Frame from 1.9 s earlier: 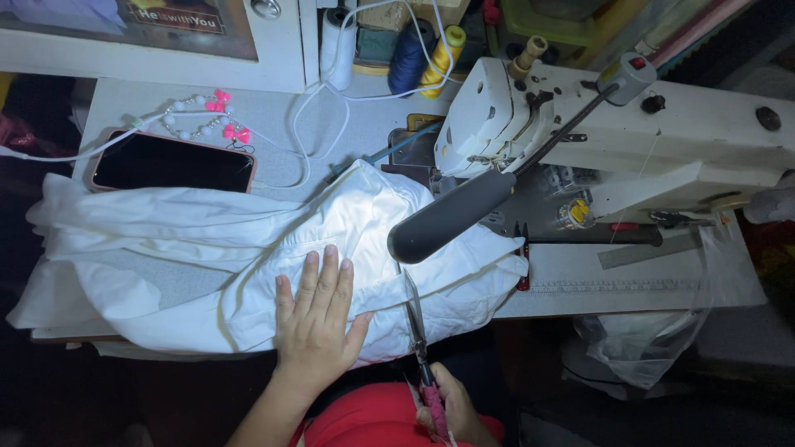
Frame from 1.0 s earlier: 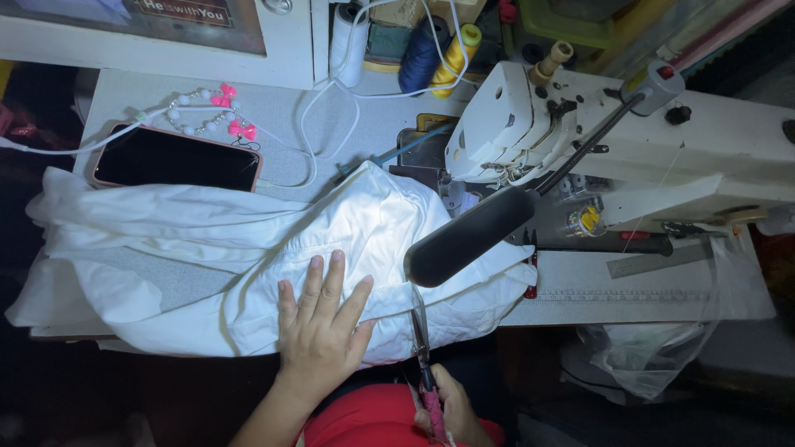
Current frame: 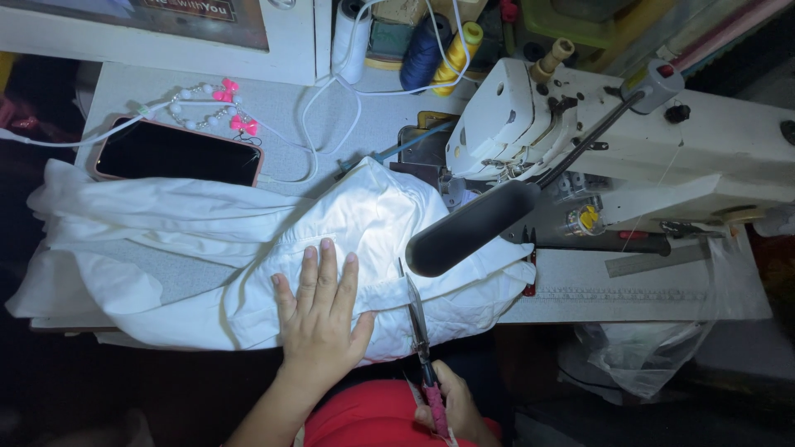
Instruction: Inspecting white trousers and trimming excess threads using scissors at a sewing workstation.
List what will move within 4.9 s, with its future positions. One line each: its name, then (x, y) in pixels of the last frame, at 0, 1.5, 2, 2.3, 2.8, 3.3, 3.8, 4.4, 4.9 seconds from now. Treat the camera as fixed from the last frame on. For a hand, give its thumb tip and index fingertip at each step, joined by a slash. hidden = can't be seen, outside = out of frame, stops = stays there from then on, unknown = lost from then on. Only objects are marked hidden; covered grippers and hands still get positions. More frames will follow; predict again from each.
white trousers: (313, 261) (313, 261) (313, 261) (313, 261) (313, 261) (313, 261) (316, 268) (321, 274) (324, 281)
large scissors with pink and black handles: (422, 349) (417, 349) (418, 347) (418, 347) (418, 347) (418, 347) (547, 319) (578, 262) (581, 266)
left hand: (370, 312)/(353, 256) (366, 304)/(384, 275) (392, 330)/(392, 289) (391, 329)/(393, 289) (391, 328)/(392, 289) (391, 329)/(393, 289) (361, 306)/(367, 282) (347, 280)/(343, 266) (276, 248)/(262, 243)
right hand: (414, 404)/(429, 396) (417, 412)/(422, 394) (417, 412)/(425, 394) (417, 410)/(424, 391) (416, 405)/(420, 391) (409, 398)/(435, 399) (518, 370)/(541, 365) (567, 313)/(586, 307) (433, 351)/(439, 336)

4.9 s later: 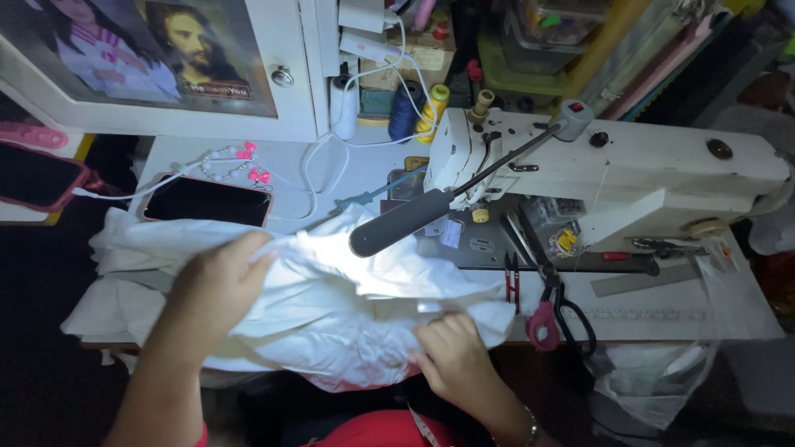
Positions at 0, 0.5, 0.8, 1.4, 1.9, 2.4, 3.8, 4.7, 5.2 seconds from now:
white trousers: (317, 298) (316, 294) (308, 284) (312, 272) (338, 248) (338, 248) (314, 271) stops
left hand: (270, 262)/(260, 259) (295, 240)/(276, 211) (382, 373)/(358, 326) (378, 351)/(352, 279) (334, 336)/(317, 280) (364, 354)/(342, 276) (346, 302)/(356, 286) (368, 297)/(353, 260) (360, 274)/(348, 249)
right hand: (411, 357)/(416, 342) (422, 311)/(427, 316) (420, 309)/(424, 295) (412, 304)/(413, 305) (710, 361)/(704, 362) (677, 386)/(678, 371) (433, 338)/(430, 309) (393, 309)/(391, 290) (393, 291)/(393, 303)

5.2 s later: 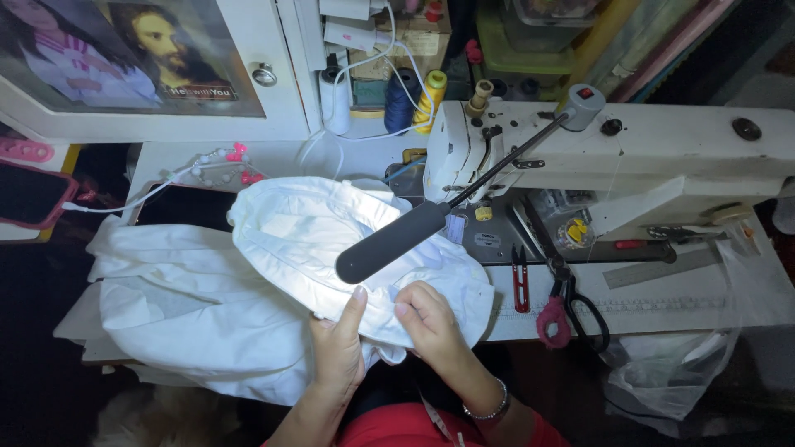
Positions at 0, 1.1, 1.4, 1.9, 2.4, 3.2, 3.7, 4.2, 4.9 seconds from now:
small red thread snips: (520, 279) (516, 264) (535, 281) (454, 338) (478, 279) (446, 326) (437, 359) (429, 333) (454, 348)
left hand: (362, 288)/(348, 259) (392, 305)/(371, 267) (374, 302)/(370, 270) (339, 295)/(373, 269) (343, 286)/(326, 263) (290, 313)/(297, 303) (387, 333)/(394, 336) (391, 325)/(383, 298) (381, 314)/(374, 290)
right hand: (397, 303)/(398, 314) (515, 280)/(520, 260) (545, 289)/(539, 268) (429, 340)/(442, 312) (459, 283)/(471, 274) (444, 327)/(443, 299) (439, 359)/(438, 334) (440, 334)/(420, 316) (460, 346)/(433, 331)

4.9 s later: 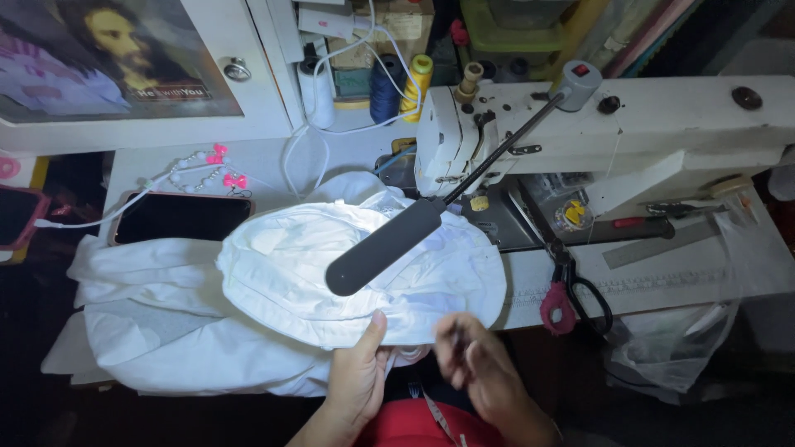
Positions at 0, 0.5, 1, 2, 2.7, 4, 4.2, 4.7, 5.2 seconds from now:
small red thread snips: (457, 345) (429, 367) (430, 366) (436, 369) (437, 370) (436, 372) (433, 369) (435, 369) (431, 360)
left hand: (380, 314)/(371, 289) (381, 319)/(376, 292) (382, 322)/(374, 293) (396, 324)/(384, 298) (395, 326)/(381, 299) (397, 324)/(382, 297) (397, 322)/(381, 294) (397, 324)/(378, 294) (400, 325)/(396, 314)
right hand: (464, 344)/(434, 328) (423, 336)/(396, 354) (425, 335)/(397, 354) (430, 339)/(404, 363) (430, 342)/(406, 368) (431, 344)/(407, 365) (430, 343)/(406, 366) (431, 341)/(407, 365) (424, 346)/(406, 360)

